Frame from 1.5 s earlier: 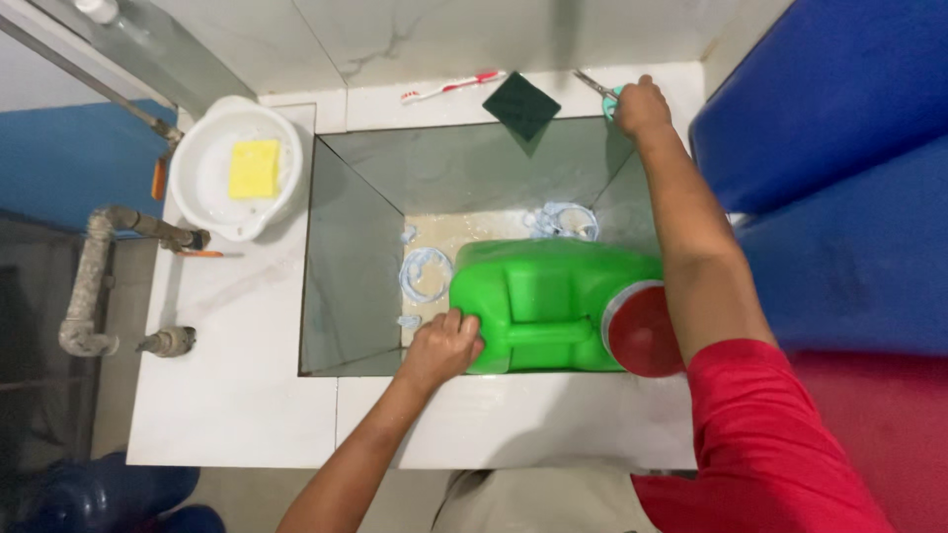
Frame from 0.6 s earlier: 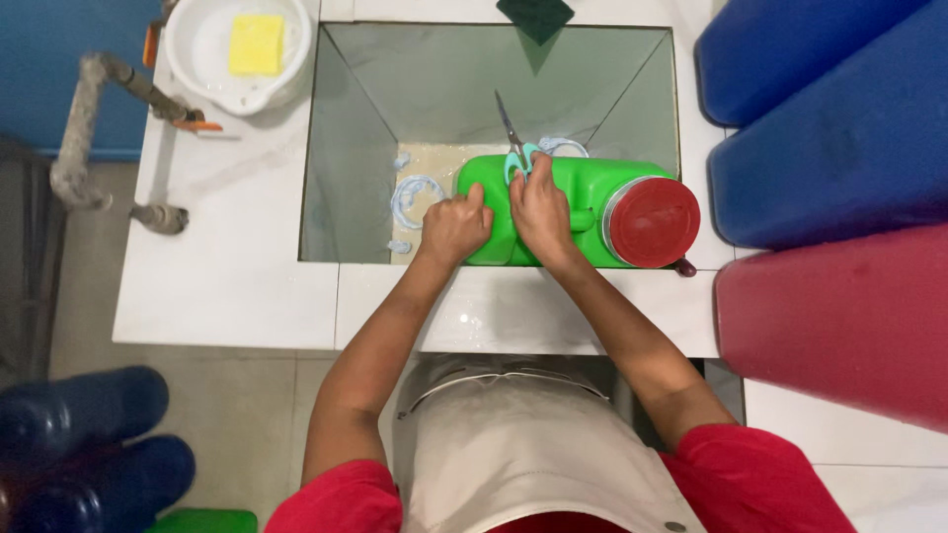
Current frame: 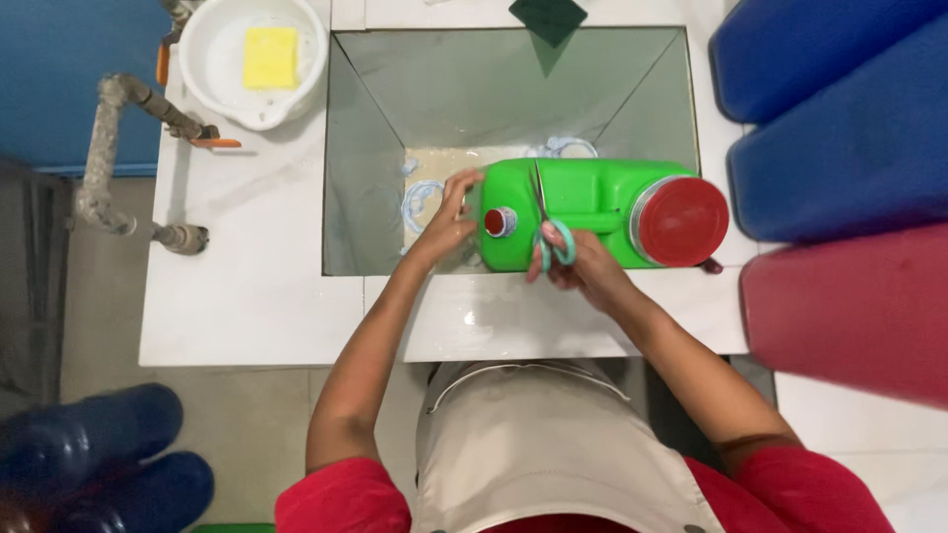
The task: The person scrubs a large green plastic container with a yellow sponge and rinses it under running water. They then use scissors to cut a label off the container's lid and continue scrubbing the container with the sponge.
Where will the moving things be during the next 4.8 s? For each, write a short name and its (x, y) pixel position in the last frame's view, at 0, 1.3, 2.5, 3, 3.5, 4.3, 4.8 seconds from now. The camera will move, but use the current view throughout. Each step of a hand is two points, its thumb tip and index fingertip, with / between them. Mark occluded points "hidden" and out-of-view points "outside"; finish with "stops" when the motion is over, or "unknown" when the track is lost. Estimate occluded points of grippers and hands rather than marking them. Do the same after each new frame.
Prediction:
teal-handled scissors: (547, 222) (597, 151) (586, 148) (581, 149) (581, 146) (570, 154) (564, 166)
small white plastic cap seal: (508, 222) (517, 220) (518, 223) (517, 223) (519, 223) (518, 196) (460, 217)
left hand: (468, 225)/(482, 180) (499, 219)/(507, 214) (488, 206)/(483, 205) (459, 208)/(473, 178) (513, 224)/(513, 213) (516, 179)/(514, 171) (448, 184)/(448, 188)
right hand: (543, 229)/(538, 257) (583, 150)/(582, 167) (565, 159)/(578, 178) (566, 159)/(579, 175) (565, 159)/(581, 177) (559, 168)/(572, 181) (558, 172)/(573, 183)

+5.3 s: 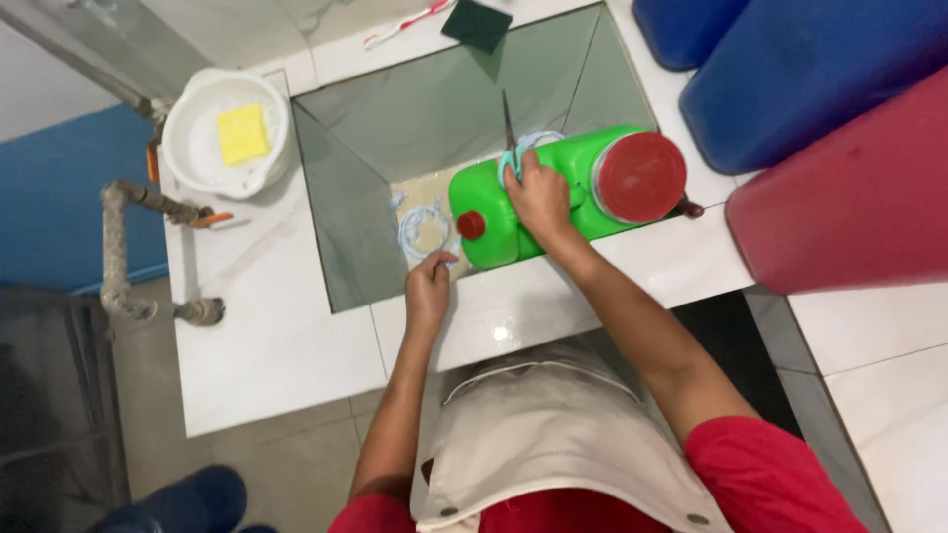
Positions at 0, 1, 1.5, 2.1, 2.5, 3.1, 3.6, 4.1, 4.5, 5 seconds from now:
large green plastic container: (548, 200) (513, 214) (442, 234) stops
large round red lid: (640, 178) (582, 196) (439, 243) (443, 247) (446, 248) (438, 249) (363, 229) (395, 195) (392, 199) (371, 195)
teal-handled scissors: (511, 148) (637, 155) (412, 195) (476, 237) (373, 193) (410, 199) (400, 165) (441, 237) (450, 233) (426, 225)
long white printed label strip: (597, 181) (541, 193) (507, 204) (461, 217) (480, 245) (409, 228) (329, 209) (386, 188) (380, 189) (352, 184)
left hand: (435, 262)/(444, 255) (497, 181)/(498, 161) (413, 243)/(401, 228) (432, 226)/(411, 207) (421, 248)/(407, 250) (414, 240)/(408, 236) (342, 228)/(327, 211) (393, 211)/(378, 193) (388, 210)/(371, 192) (362, 211)/(349, 190)
right hand: (504, 162)/(523, 168) (617, 157)/(619, 151) (409, 205)/(424, 191) (462, 227)/(467, 193) (376, 203)/(390, 201) (410, 216)/(419, 195) (397, 189)/(400, 199) (462, 221)/(460, 268) (475, 217)/(470, 269) (459, 206)/(448, 266)

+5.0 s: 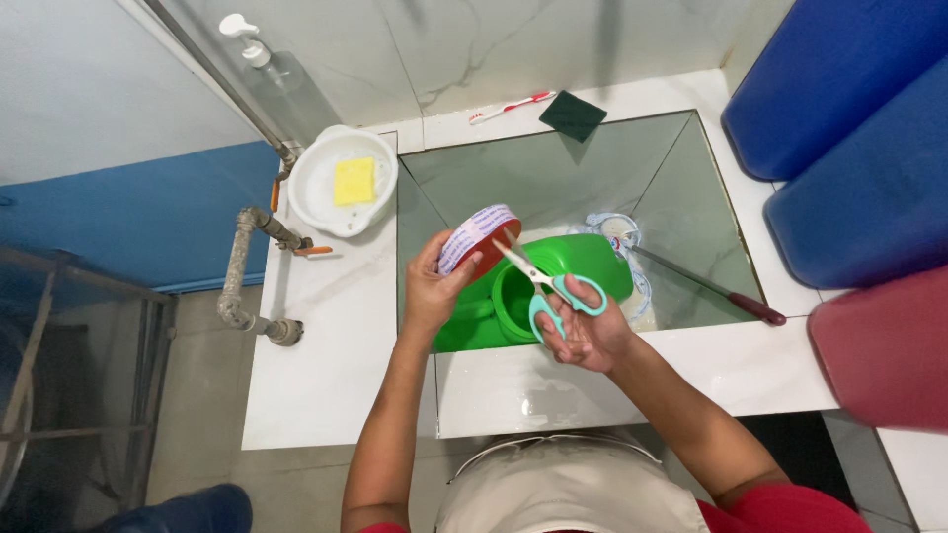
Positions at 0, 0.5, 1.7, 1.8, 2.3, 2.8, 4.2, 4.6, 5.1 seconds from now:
large round red lid: (483, 244) (481, 244) (459, 241) (455, 233) (394, 219) (427, 240) (453, 204) (441, 197) (434, 193)
teal-handled scissors: (545, 281) (530, 277) (471, 159) (511, 131) (485, 152) (436, 121) stops
yellow sponge: (354, 181) (354, 181) (354, 181) (354, 181) (354, 181) (352, 163) (455, 146) (438, 181) (451, 193)
long white printed label strip: (474, 232) (475, 235) (455, 239) (486, 193) (457, 204) hidden hidden hidden hidden
left hand: (481, 258)/(473, 238) (476, 262)/(468, 239) (450, 252)/(440, 234) (439, 250)/(426, 238) (376, 225)/(366, 212) (415, 226)/(424, 218) (407, 176)/(440, 174) (411, 174)/(447, 172) (406, 171)/(436, 163)
right hand: (569, 269)/(549, 322) (557, 268)/(540, 323) (485, 172)/(487, 155) (517, 149)/(521, 134) (496, 156)/(501, 128) (335, 181)/(340, 153) (437, 159)/(440, 152) (437, 179)/(450, 172) (450, 212)/(449, 206)

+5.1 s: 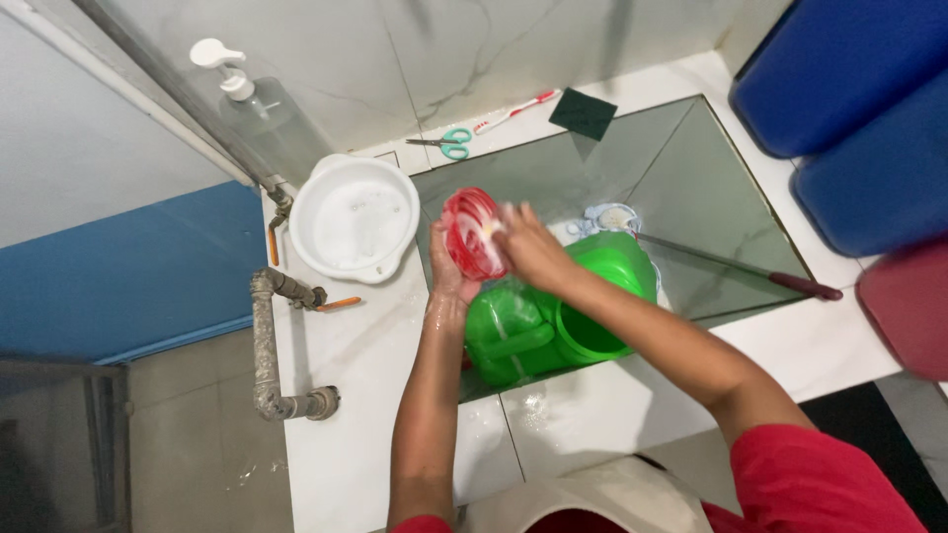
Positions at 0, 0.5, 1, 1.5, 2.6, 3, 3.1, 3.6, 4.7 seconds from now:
large green plastic container: (560, 311) (560, 311) (560, 300) (602, 260) (569, 243) (526, 271) (529, 269) (523, 264) (580, 257)
large round red lid: (476, 234) (400, 340) (381, 341) stops
yellow sponge: (493, 231) (361, 213) (497, 189) hidden (547, 258) (553, 210) (578, 256) (580, 276) (608, 210)
left hand: (449, 216)/(477, 200) (439, 344)/(402, 307) (547, 326)/(533, 307) (617, 244)/(594, 234) (533, 232)/(513, 236) (470, 263)/(461, 276) (469, 260)/(457, 274) (465, 255)/(456, 272) (554, 224)/(545, 224)
right hand: (498, 254)/(496, 247) (383, 228)/(376, 208) (517, 196)/(494, 176) (613, 190)/(611, 175) (559, 284)/(549, 272) (559, 238)/(553, 223) (572, 276)/(564, 258) (574, 292)/(573, 277) (614, 205)/(600, 219)

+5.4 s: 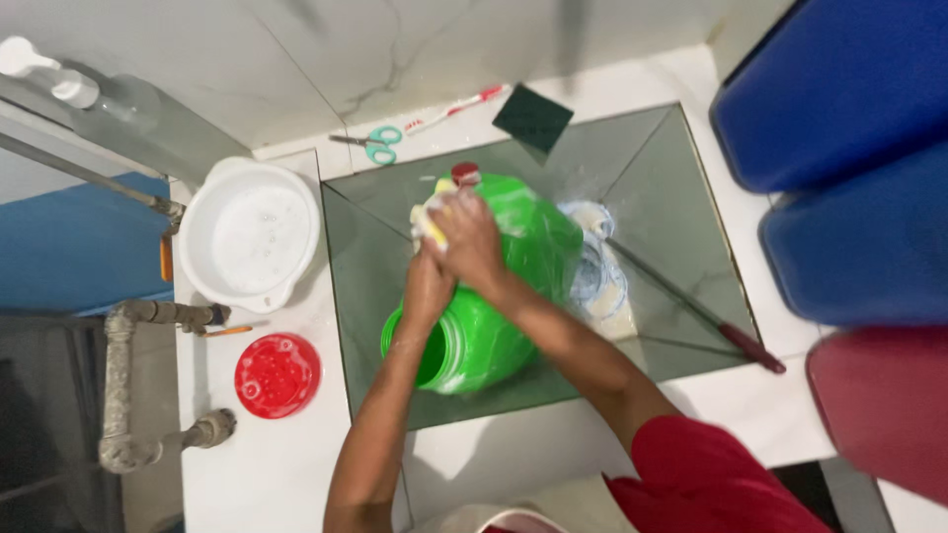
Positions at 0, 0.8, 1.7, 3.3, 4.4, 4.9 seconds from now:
large green plastic container: (486, 284) (481, 306) (476, 307) (479, 312) (467, 302) (472, 290)
yellow sponge: (436, 216) (533, 210) (448, 270) (512, 214) (542, 255) (443, 318)
left hand: (453, 261)/(439, 238) (450, 304)/(434, 274) (442, 266)/(420, 242) (421, 348)/(413, 331) (403, 306)/(403, 313) (414, 280)/(397, 278)
right hand: (458, 227)/(462, 201) (532, 215)/(529, 208) (461, 296)/(455, 277) (514, 229)/(510, 214) (516, 259)/(525, 243) (461, 353)/(442, 334)

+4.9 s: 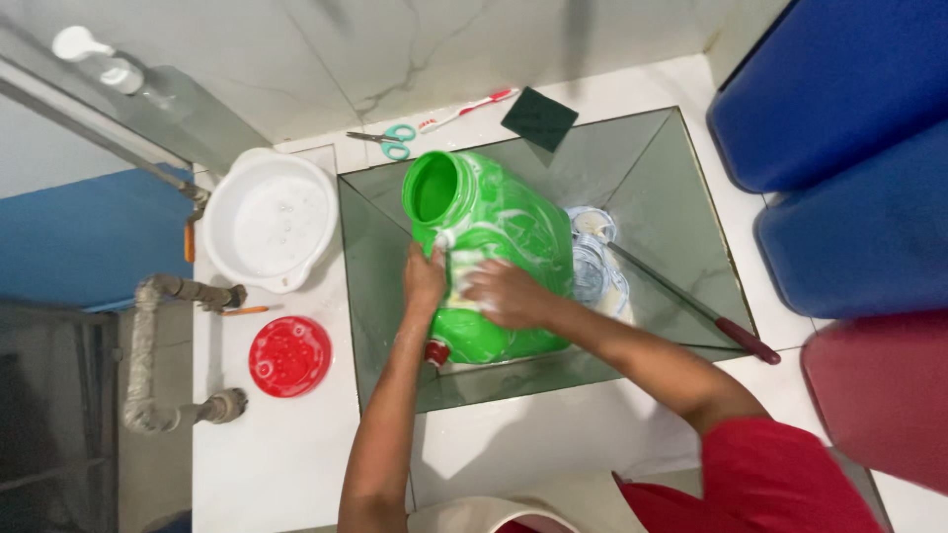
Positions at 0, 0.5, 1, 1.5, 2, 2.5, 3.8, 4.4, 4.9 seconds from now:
large green plastic container: (492, 259) (493, 271) (491, 264) (475, 268) (479, 264) (487, 266) (493, 266) (490, 250) (482, 263)
yellow sponge: (465, 280) (554, 238) (466, 266) (458, 234) (468, 209) (484, 190) (198, 253) stops
orange tap valve lever: (190, 243) (190, 243) (190, 243) (190, 243) (186, 238) (121, 237) stops
left hand: (437, 245)/(420, 244) (510, 256)/(487, 252) (469, 213)/(451, 212) (385, 218)/(391, 222) (205, 209)/(198, 223) (463, 271)/(450, 245) (468, 250)/(456, 239) (462, 246)/(442, 234) (447, 252)/(435, 252)
right hand: (482, 310)/(464, 292) (576, 232)/(571, 210) (500, 248)/(493, 229) (530, 209)/(525, 183) (545, 199)/(540, 180) (543, 193)/(533, 170) (415, 172)/(412, 170) (450, 113)/(443, 125) (459, 151)/(452, 151)

